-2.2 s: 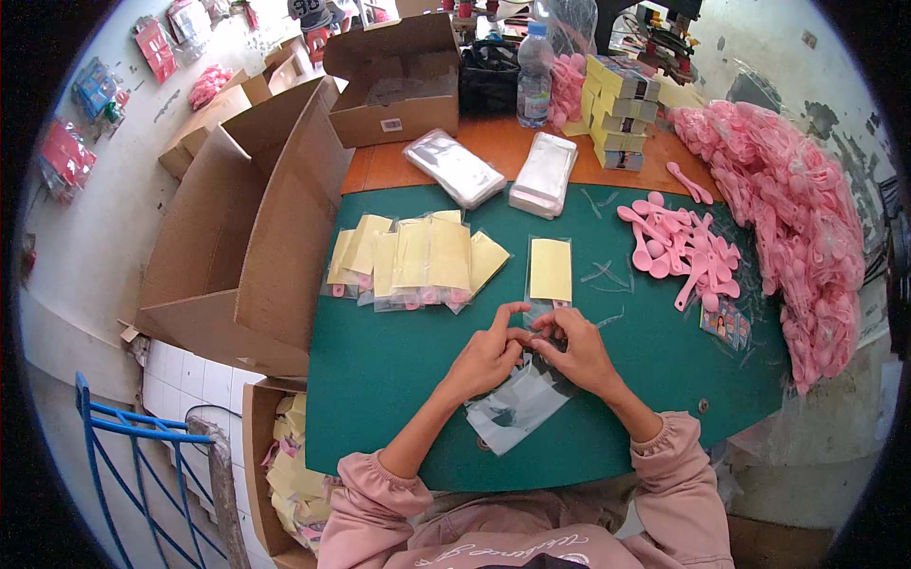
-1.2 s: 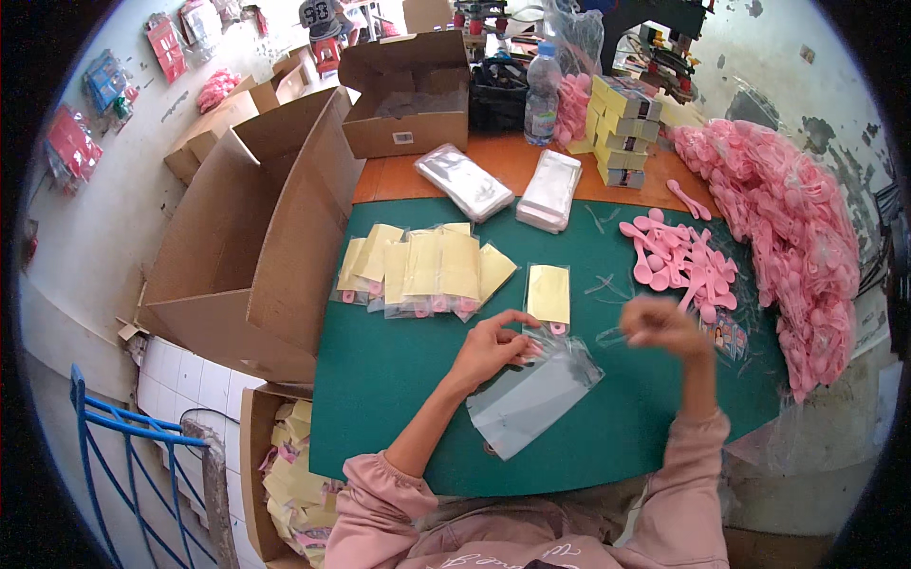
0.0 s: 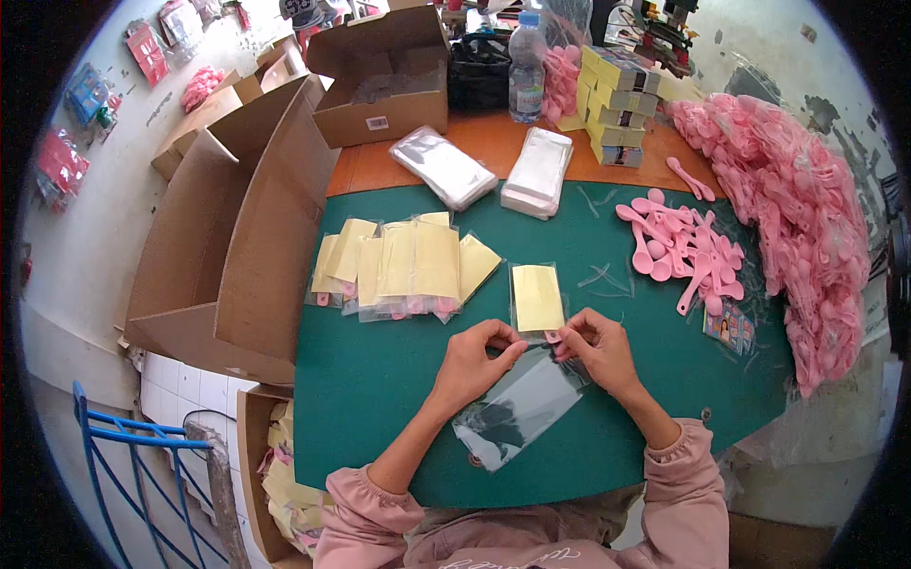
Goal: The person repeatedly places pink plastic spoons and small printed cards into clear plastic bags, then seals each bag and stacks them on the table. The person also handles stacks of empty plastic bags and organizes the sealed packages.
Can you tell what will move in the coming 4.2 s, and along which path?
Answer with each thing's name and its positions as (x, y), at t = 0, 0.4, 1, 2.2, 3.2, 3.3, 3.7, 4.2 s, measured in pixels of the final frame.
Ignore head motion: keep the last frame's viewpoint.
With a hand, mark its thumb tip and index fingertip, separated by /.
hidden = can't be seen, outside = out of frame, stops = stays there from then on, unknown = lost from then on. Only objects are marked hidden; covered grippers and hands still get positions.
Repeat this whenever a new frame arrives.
clear bag packed with yellow-backed card and pink spoon: (537, 302) (538, 304) (536, 305) (426, 252) stops
clear plastic bag: (518, 410) (518, 410) (518, 410) (521, 361) (514, 364) (514, 364) (532, 365) (517, 369)
pink plastic spoon: hidden hidden hidden (601, 286) (570, 308) (571, 308) (544, 341) (492, 386)
left hand: (520, 346)/(514, 343) (514, 333)/(506, 325) (511, 339)/(514, 306) (533, 339)/(533, 325) (533, 341)/(541, 333) (533, 341)/(541, 333) (537, 333)/(548, 325) (523, 317)/(548, 327)
right hand: (558, 335)/(562, 335) (562, 330)/(571, 328) (560, 333)/(561, 299) (600, 282)/(603, 258) (608, 280)/(597, 250) (608, 280)/(596, 251) (572, 305)/(576, 289) (578, 331)/(548, 327)

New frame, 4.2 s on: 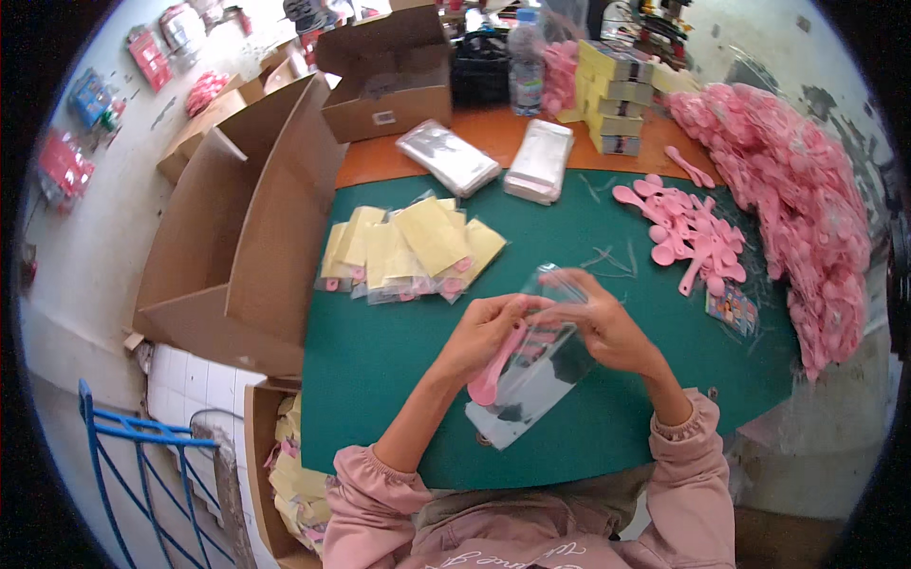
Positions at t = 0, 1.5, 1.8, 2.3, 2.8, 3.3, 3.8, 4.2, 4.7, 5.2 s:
clear plastic bag: (521, 339) (523, 370) (524, 380) (558, 339) (572, 292) (544, 288) (544, 269) (543, 271) (541, 272) (550, 275)
pink plastic spoon: (497, 366) (499, 382) (509, 393) (547, 347) (559, 291) (545, 321) (537, 292) (537, 293) (536, 295) (542, 302)
printed card with yellow back: (732, 307) (554, 353) (553, 366) (555, 335) (563, 280) (542, 276) (542, 255) (543, 257) (541, 261) (550, 265)
left hand: (526, 296)/(550, 307) (544, 330)/(554, 323) (546, 352)/(552, 300) (529, 359)/(544, 300) (516, 296)/(512, 280) (539, 320)/(530, 291) (533, 342)/(523, 294) (515, 322)/(512, 284) (516, 318)/(507, 280) (521, 320)/(533, 307)
right hand: (580, 309)/(551, 306) (575, 331)/(579, 325) (574, 349)/(581, 344) (591, 325)/(596, 320) (582, 296)/(587, 287) (561, 274)/(566, 249) (568, 253)/(578, 232) (532, 340)/(536, 326) (527, 346)/(530, 328) (663, 212)/(660, 203)

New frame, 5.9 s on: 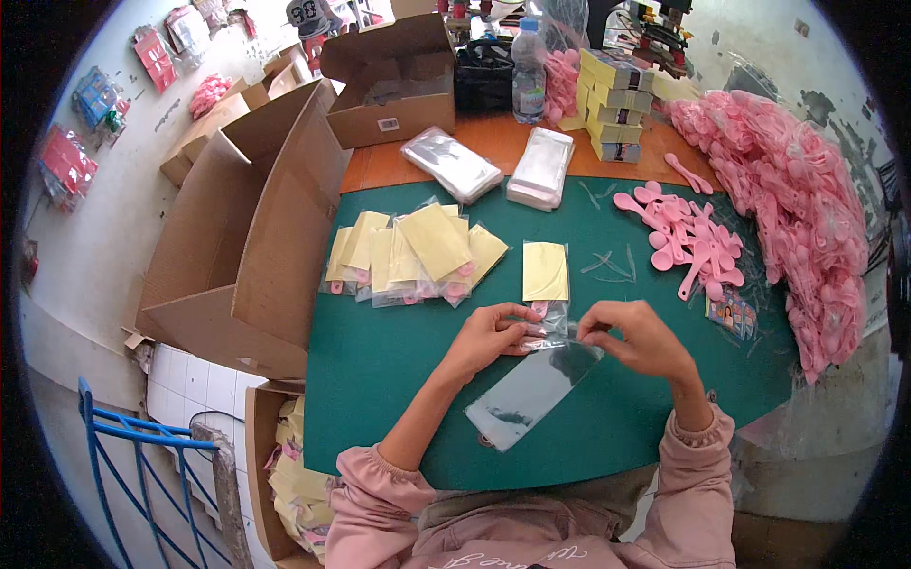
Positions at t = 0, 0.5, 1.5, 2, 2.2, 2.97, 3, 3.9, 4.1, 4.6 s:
clear plastic bag: (545, 284) (549, 279) (550, 290) (546, 292) (544, 296) (402, 230) (384, 254) stops
pink plastic spoon: (539, 306) (541, 301) (550, 320) (545, 324) (544, 328) hidden hidden hidden hidden hidden
printed card with yellow back: (545, 272) (548, 269) (549, 284) (545, 285) (543, 288) (402, 227) (384, 251) stops
clear plastic bag: (534, 388) (534, 388) (534, 388) (534, 388) (534, 388) (534, 388) (534, 388) (530, 377) (525, 353) (529, 353)
pink plastic spoon: hidden hidden (695, 273) (695, 273) (695, 273) (695, 273) (695, 273) (590, 327) (605, 313) (600, 305)
left hand: (526, 326)/(537, 319) (526, 322)/(538, 318) (538, 335)/(532, 325) (531, 323)/(525, 317) (531, 327)/(528, 309) (429, 257)/(414, 233) (449, 263)/(431, 241) (541, 337)/(538, 324) (529, 321)/(523, 305) (541, 327)/(533, 302)
right hand: (589, 342)/(587, 334) (635, 247)/(638, 206) (578, 326)/(582, 319) (577, 310)/(582, 307) (575, 314)/(573, 301) (706, 285)/(707, 283) (702, 282)/(706, 281) (608, 322)/(604, 313) (624, 299)/(622, 293) (633, 288)/(647, 276)

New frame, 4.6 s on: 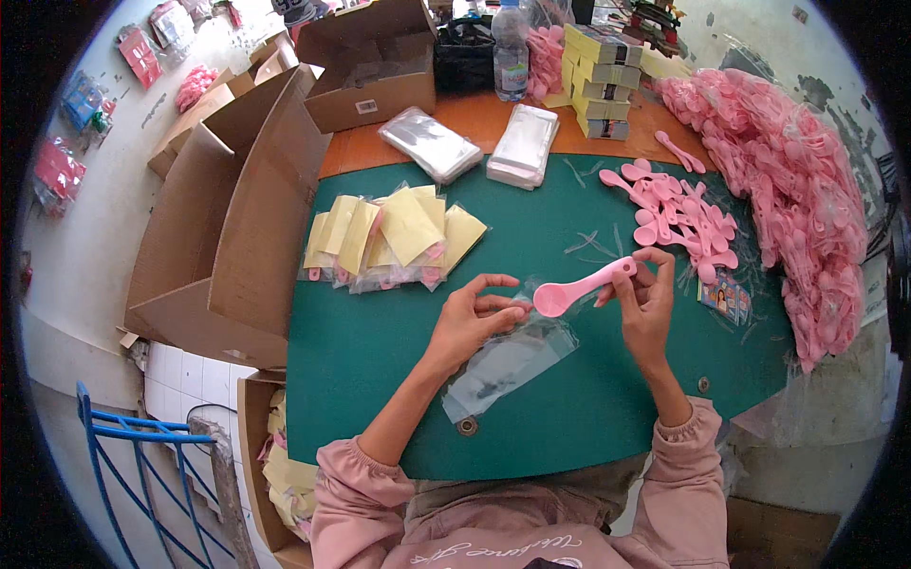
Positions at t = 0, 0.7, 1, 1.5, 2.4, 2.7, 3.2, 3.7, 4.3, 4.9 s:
clear plastic bag: (505, 339) (538, 340) (518, 311) (515, 321) (525, 348) (541, 308) (535, 254) (536, 250) (525, 269) (530, 264)
pink plastic spoon: (581, 287) (528, 352) (496, 342) (497, 341) (513, 361) (531, 323) (558, 276) (550, 285) (540, 297) (549, 285)
printed card with yellow back: (725, 296) (725, 296) (713, 289) (700, 250) (551, 331) (538, 302) (534, 239) (536, 235) (525, 256) (527, 250)
left hand: (519, 311)/(512, 284) (551, 289)/(569, 296) (517, 271)/(540, 277) (531, 277)/(552, 289) (533, 322)/(533, 278) (502, 325)/(516, 282) (519, 288)/(513, 268) (516, 305)/(507, 275) (514, 304)/(502, 267) (516, 300)/(530, 295)
right hand: (617, 269)/(631, 257) (608, 333)/(556, 302) (709, 281)/(715, 273) (721, 260)/(727, 256) (560, 330)/(564, 314) (570, 305)/(580, 305) (557, 299)/(557, 271) (540, 321)/(540, 306) (552, 337)/(559, 326) (564, 313)/(563, 284)

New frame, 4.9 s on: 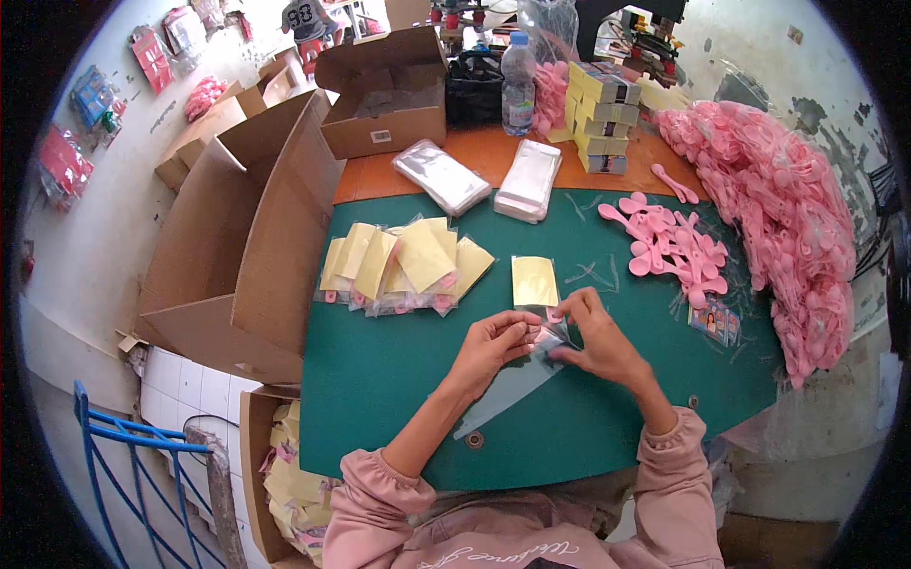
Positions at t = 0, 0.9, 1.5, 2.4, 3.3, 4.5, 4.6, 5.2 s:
clear plastic bag: (537, 294) (533, 302) (531, 301) (410, 245) stops
pink plastic spoon: (552, 313) (554, 329) (551, 328) (428, 273) stops
printed card with yellow back: (534, 282) (538, 291) (537, 289) (416, 238) stops
clear plastic bag: (505, 393) (505, 393) (505, 393) (515, 373) (507, 382) (531, 337) (535, 321) (494, 308)
pink plastic spoon: hidden hidden hidden hidden (564, 316) (538, 338) (544, 328) (483, 318)
left hand: (521, 326)/(534, 322) (524, 336)/(515, 334) (522, 330)/(513, 322) (518, 348)/(513, 318) (524, 340)/(521, 320) (524, 326)/(541, 326) (511, 319)/(540, 310) (415, 258)/(456, 247)
right hand: (565, 338)/(564, 312) (558, 322)/(564, 320) (555, 323)/(553, 308) (674, 252)/(674, 234) (607, 290)/(604, 289) (601, 296)/(597, 291) (672, 237)/(666, 230) (758, 284)/(764, 280)

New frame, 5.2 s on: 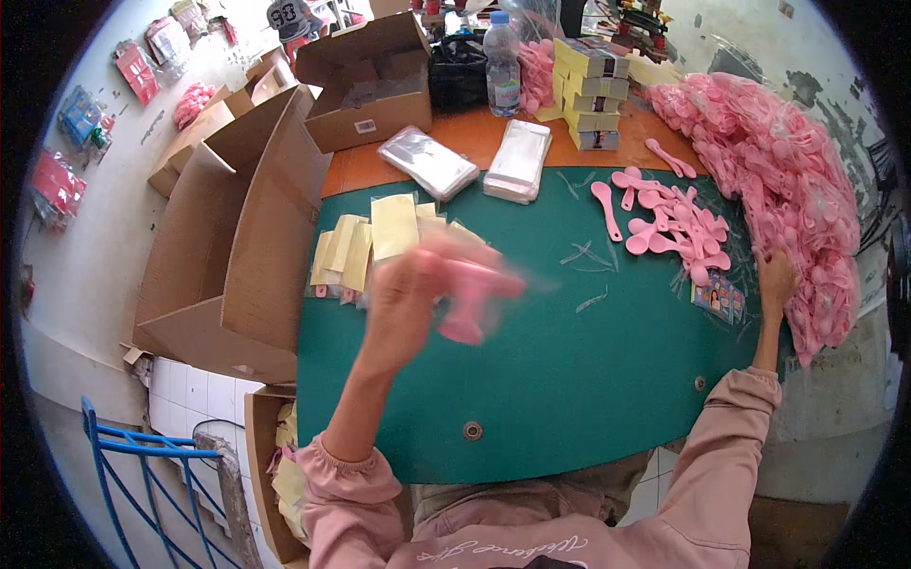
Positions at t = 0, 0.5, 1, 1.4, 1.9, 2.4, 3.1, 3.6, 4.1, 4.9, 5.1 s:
clear plastic bag: (477, 292) (463, 259) (515, 315) (514, 323) (515, 340) (530, 349) (526, 281) (528, 282) (521, 296) (544, 297) (536, 301)
pink plastic spoon: (470, 303) (464, 280) (497, 333) (497, 337) (497, 351) (517, 357) (548, 294) (549, 299) (536, 323) (557, 307) (552, 319)
printed card with yellow back: (719, 297) (721, 299) (588, 240) (560, 290) (563, 306) (550, 336) (515, 265) (519, 265) (516, 280) (533, 264) (530, 272)
left hand: (393, 243)/(438, 230) (419, 210)/(480, 213) (524, 270)/(544, 288) (536, 281)/(539, 296) (548, 305)/(543, 312) (557, 326)/(547, 276) (511, 314)/(507, 293) (516, 336)/(501, 301) (515, 336)/(499, 303) (516, 335)/(521, 327) (521, 343)/(522, 329)
right hand: (765, 260)/(771, 256) (738, 295)/(749, 288) (653, 245)/(654, 235) (609, 282)/(614, 277) (600, 303)/(613, 297) (564, 326)/(576, 321) (555, 320)/(555, 293) (548, 358)/(542, 341) (544, 377)/(549, 367) (570, 322)/(570, 311) (564, 328)/(567, 319)

